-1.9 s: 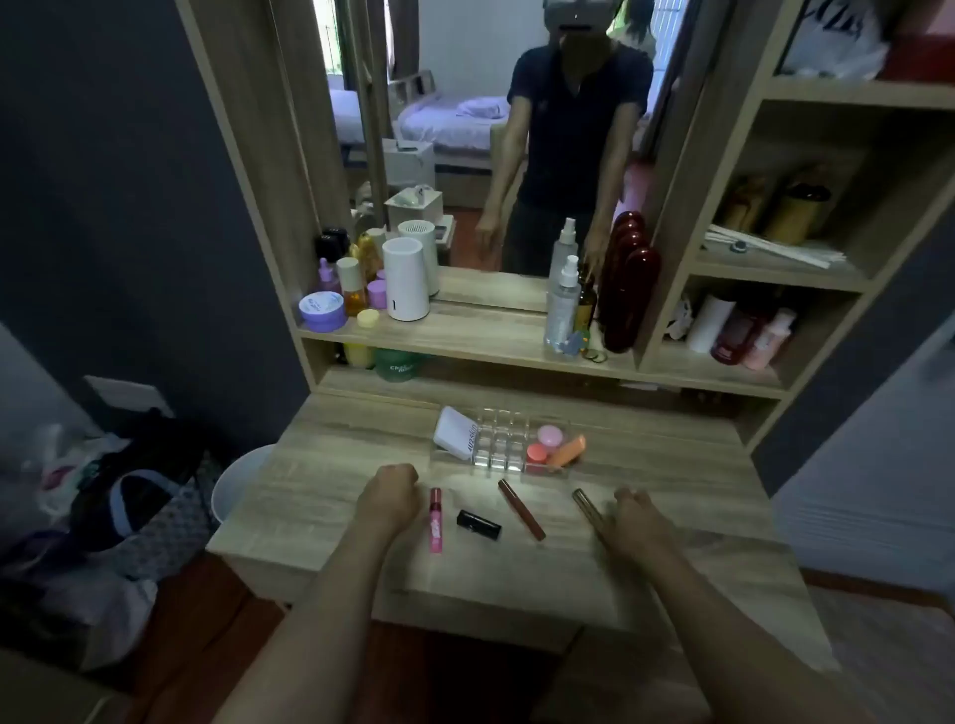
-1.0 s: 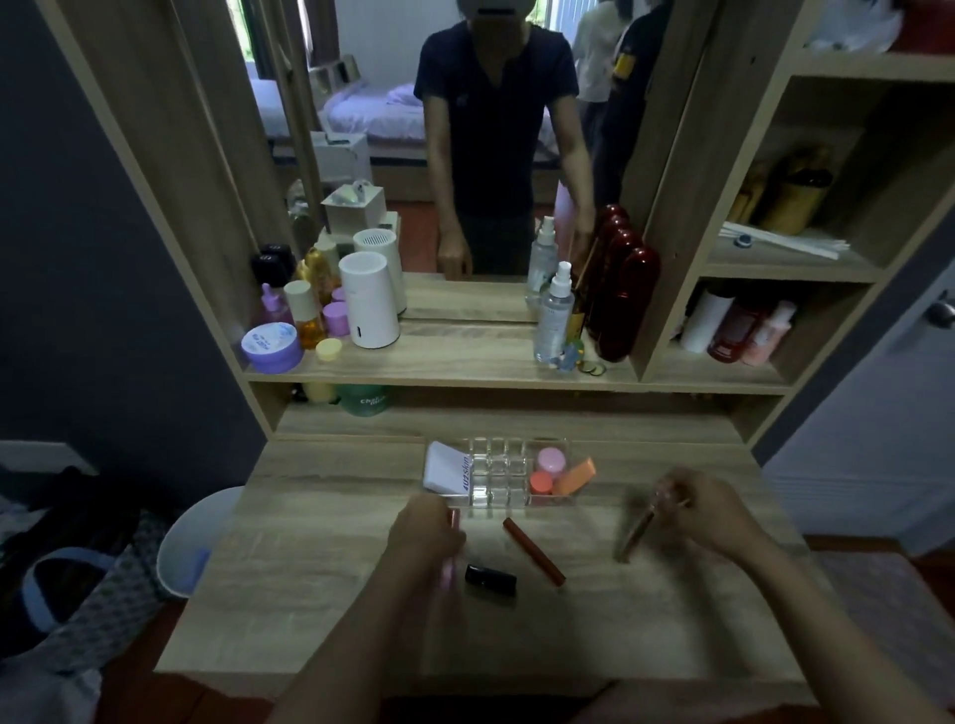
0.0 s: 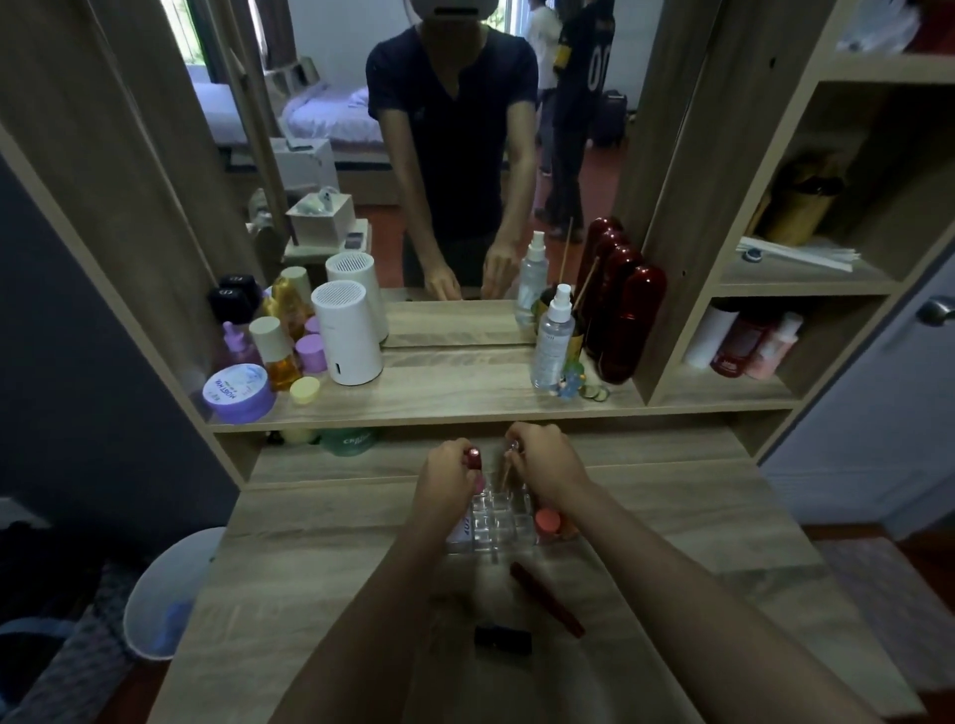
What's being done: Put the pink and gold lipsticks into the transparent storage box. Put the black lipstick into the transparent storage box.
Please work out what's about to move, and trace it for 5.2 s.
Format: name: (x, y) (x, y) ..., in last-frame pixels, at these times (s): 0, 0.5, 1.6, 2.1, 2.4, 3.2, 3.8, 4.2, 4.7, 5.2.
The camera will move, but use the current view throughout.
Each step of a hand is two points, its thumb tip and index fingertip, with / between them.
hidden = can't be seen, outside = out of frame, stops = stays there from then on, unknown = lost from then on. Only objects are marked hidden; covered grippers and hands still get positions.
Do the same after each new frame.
slim red-brown lipstick: (548, 599) (548, 599) (528, 583) (539, 581) (530, 511) (520, 473) (514, 473) (520, 467) stops
square black lipstick: (503, 640) (503, 640) (503, 640) (503, 640) (503, 640) (503, 640) (503, 640) (503, 640) (499, 627) (507, 506)
rounded black lipstick: (392, 649) (392, 649) (392, 649) (392, 649) (392, 649) (382, 641) (395, 625) (416, 607) (435, 598) (470, 496)
left hand: (473, 471)/(476, 454) (475, 486)/(480, 478) (433, 508)/(429, 479) (429, 521)/(428, 495) (429, 518)/(434, 501) (388, 637)/(387, 614) (403, 618)/(398, 608) (424, 599)/(419, 579) (441, 589)/(434, 567) (470, 503)/(469, 488)
right hand: (510, 448)/(508, 440) (508, 465)/(502, 462) (526, 590)/(519, 565) (543, 597)/(537, 584) (531, 523)/(527, 506) (536, 476)/(524, 473) (525, 482)/(508, 463) (505, 547)/(501, 544) (500, 631)/(508, 610) (522, 505)/(513, 490)

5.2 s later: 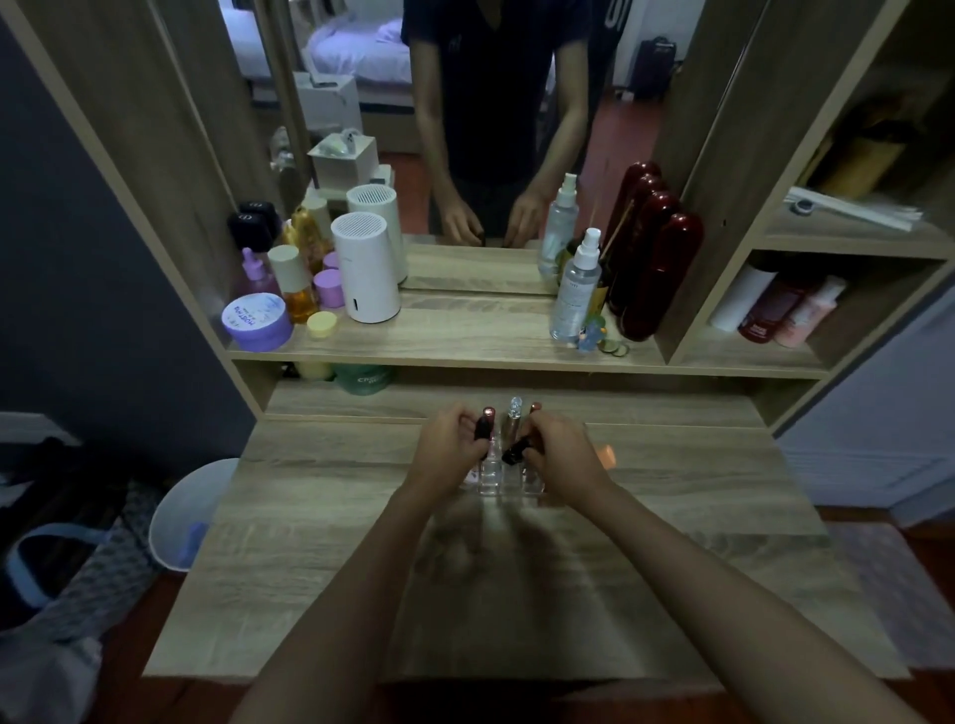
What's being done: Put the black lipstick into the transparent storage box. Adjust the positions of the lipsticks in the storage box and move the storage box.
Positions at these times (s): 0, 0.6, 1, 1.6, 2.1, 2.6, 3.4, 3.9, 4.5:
left hand: (481, 444)/(482, 429) (490, 443)/(490, 430) (486, 449)/(489, 436) (486, 451)/(488, 441) (495, 423)/(487, 415) (518, 407)/(519, 395) (513, 410)/(515, 389) (483, 450)/(478, 442) (490, 437)/(481, 435)
right hand: (532, 449)/(525, 435) (521, 428)/(509, 410) (511, 436)/(498, 424) (516, 442)/(502, 427) (525, 414)/(524, 421) (536, 409)/(527, 408) (533, 411)/(525, 399) (512, 440)/(516, 437) (518, 439)/(509, 431)

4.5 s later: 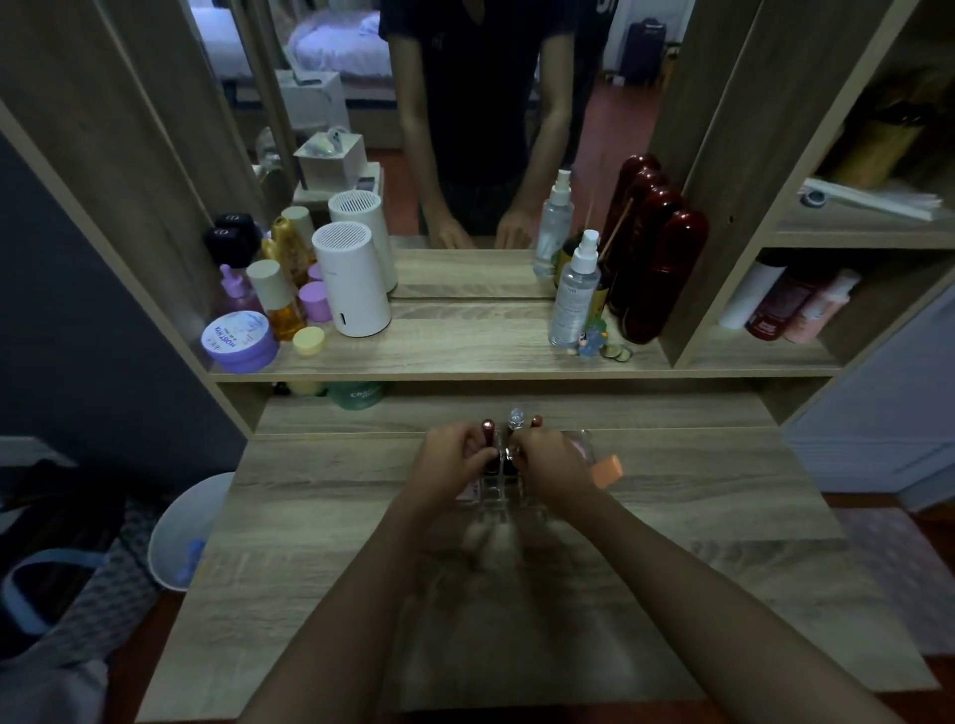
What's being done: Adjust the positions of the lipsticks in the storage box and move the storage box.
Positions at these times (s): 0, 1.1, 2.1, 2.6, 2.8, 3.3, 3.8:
pink lipstick: (488, 433) (488, 433) (488, 436) (557, 435) (601, 434) (679, 431) (690, 436)
gold lipstick: (515, 424) (515, 424) (517, 428) (588, 431) (634, 430) (713, 427) (725, 433)
slim red-brown lipstick: (537, 424) (537, 424) (540, 434) (616, 436) (664, 434) (751, 433) (765, 436)
square black lipstick: (510, 460) (512, 463) (512, 460) (581, 462) (623, 460) (699, 459) (711, 463)
rounded black lipstick: (491, 463) (493, 461) (493, 459) (564, 459) (608, 457) (684, 456) (698, 461)
transparent storage box: (509, 478) (509, 478) (518, 472) (589, 472) (634, 470) (714, 469) (727, 473)
left hand: (492, 452)/(482, 450) (477, 430)/(473, 417) (419, 489)/(421, 479) (492, 482)/(489, 474) (534, 480)/(531, 472) (602, 477)/(597, 468) (618, 484)/(609, 475)
right hand: (521, 453)/(511, 444) (638, 448)/(634, 448) (600, 495)/(595, 505) (670, 499)/(655, 504) (713, 500)/(699, 505) (784, 502)/(784, 505) (788, 497)/(795, 507)

